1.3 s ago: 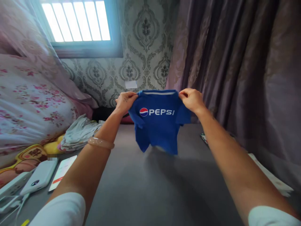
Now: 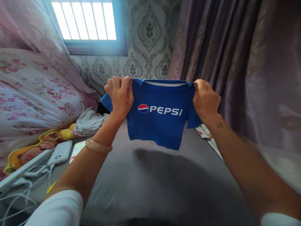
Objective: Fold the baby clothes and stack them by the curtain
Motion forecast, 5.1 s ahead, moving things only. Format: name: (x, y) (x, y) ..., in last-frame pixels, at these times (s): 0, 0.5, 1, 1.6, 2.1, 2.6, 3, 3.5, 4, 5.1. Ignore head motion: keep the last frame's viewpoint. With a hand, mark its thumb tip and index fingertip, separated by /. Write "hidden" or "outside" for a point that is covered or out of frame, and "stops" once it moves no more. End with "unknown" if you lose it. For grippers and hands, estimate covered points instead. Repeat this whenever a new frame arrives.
blue Pepsi T-shirt: (158, 122) (156, 152) (160, 158) (159, 156) (158, 155) stops
left hand: (131, 82)/(132, 80) (128, 85)/(129, 83) (142, 125)/(142, 126) (143, 126)/(142, 127) (144, 126)/(142, 127) (130, 131)/(130, 133) (133, 132)/(131, 134) (133, 129)/(132, 131) (132, 130)/(131, 128) (131, 129)/(128, 133)
right hand: (197, 86)/(193, 83) (187, 87)/(185, 86) (171, 126)/(170, 126) (168, 127)/(167, 129) (168, 126)/(169, 128) (177, 134)/(177, 136) (177, 135)/(177, 137) (181, 128)/(182, 129) (181, 132)/(182, 136) (181, 135)/(180, 135)

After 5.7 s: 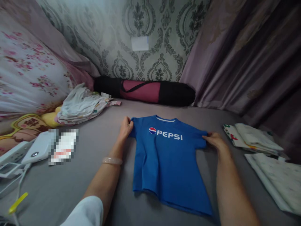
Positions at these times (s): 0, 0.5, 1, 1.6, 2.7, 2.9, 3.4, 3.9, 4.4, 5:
left hand: (132, 122)/(132, 121) (130, 122)/(129, 121) (129, 127)/(126, 124) (136, 174)/(131, 178) (129, 176)/(124, 166) (128, 170)/(124, 171) (125, 172)/(115, 173) (124, 177)/(116, 179) (123, 177)/(114, 186) (119, 175)/(111, 181)
right hand: (202, 136)/(203, 135) (204, 134)/(204, 138) (200, 147)/(204, 152) (198, 190)/(208, 204) (196, 199)/(207, 203) (198, 198)/(207, 202) (203, 201)/(214, 211) (206, 200)/(220, 214) (139, 141)/(139, 134) (136, 141)/(139, 131)

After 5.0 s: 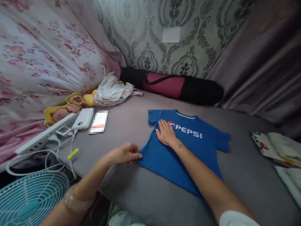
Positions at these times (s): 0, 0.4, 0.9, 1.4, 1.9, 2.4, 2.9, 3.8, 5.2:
blue Pepsi T-shirt: (182, 149) (183, 151) (183, 150) (182, 152) (184, 151) (185, 151) (176, 147) (182, 149) (180, 148)
left hand: (144, 154)/(136, 157) (151, 112)/(148, 114) (154, 109)/(153, 108) (152, 110)/(149, 109) (152, 121)/(149, 117) (149, 119)/(150, 114) (171, 118)/(174, 113) (148, 153)/(140, 155) (174, 148)/(173, 136)
right hand: (156, 130)/(159, 122) (165, 117)/(164, 113) (161, 116)/(164, 112) (160, 116)/(163, 112) (159, 116)/(163, 112) (159, 116)/(163, 112) (174, 110)/(169, 109) (219, 191)/(230, 206) (205, 195)/(199, 171)

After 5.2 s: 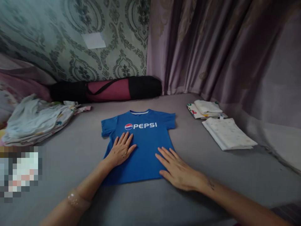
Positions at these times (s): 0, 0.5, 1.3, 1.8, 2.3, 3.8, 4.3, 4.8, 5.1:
left hand: (135, 146)/(132, 135) (153, 118)/(156, 117) (161, 118)/(157, 113) (161, 118)/(157, 113) (130, 113)/(132, 113) (134, 164)/(135, 148) (120, 188)/(125, 167) (108, 145)/(105, 149) (107, 153)/(104, 157)
right hand: (161, 172)/(156, 155) (177, 113)/(175, 117) (172, 109)/(173, 109) (174, 114)/(175, 116) (164, 111)/(163, 111) (147, 168)/(141, 155) (159, 208)/(146, 186) (130, 151)/(125, 146) (110, 147)/(111, 136)

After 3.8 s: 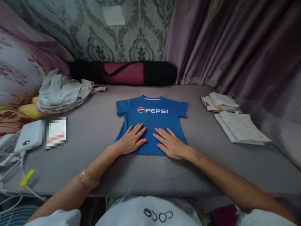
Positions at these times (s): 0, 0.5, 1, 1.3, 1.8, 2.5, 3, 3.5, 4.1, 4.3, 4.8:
left hand: (146, 141)/(147, 129) (134, 157)/(138, 142) (124, 122)/(120, 126) (122, 129)/(119, 133) (119, 111)/(119, 113) (144, 105)/(141, 100) (132, 104)/(127, 100) (122, 105)/(119, 101) (124, 99)/(121, 98) (155, 99)/(156, 99) (191, 108)/(185, 106)
right hand: (159, 145)/(153, 135) (169, 175)/(158, 158) (145, 129)/(139, 124) (125, 124)/(125, 116) (119, 144)/(118, 134) unknown

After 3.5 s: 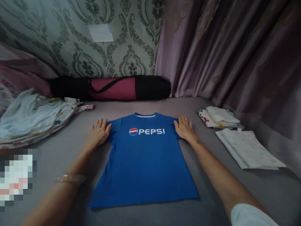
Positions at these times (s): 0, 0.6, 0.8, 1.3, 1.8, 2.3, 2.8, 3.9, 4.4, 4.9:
blue Pepsi T-shirt: (146, 154) (146, 154) (146, 154) (148, 153) (147, 154) (147, 153) (145, 154) (142, 151) (139, 155) (139, 155)
left hand: (110, 126)/(107, 121) (112, 120)/(109, 118) (148, 119)/(149, 118) (189, 125)/(182, 123) (182, 119)/(181, 119) (156, 114)/(156, 112) (153, 122)/(150, 115) (158, 128)/(160, 121) (176, 189)/(174, 167) (175, 193)/(173, 170)
right hand: (175, 122)/(179, 117) (190, 131)/(187, 132) (184, 153)/(187, 160) (186, 168)/(186, 169) (186, 177)/(182, 165) (184, 184)/(174, 166) (186, 195)/(173, 182) (180, 196)/(176, 203) (180, 164)/(171, 158) (160, 137)/(161, 128)

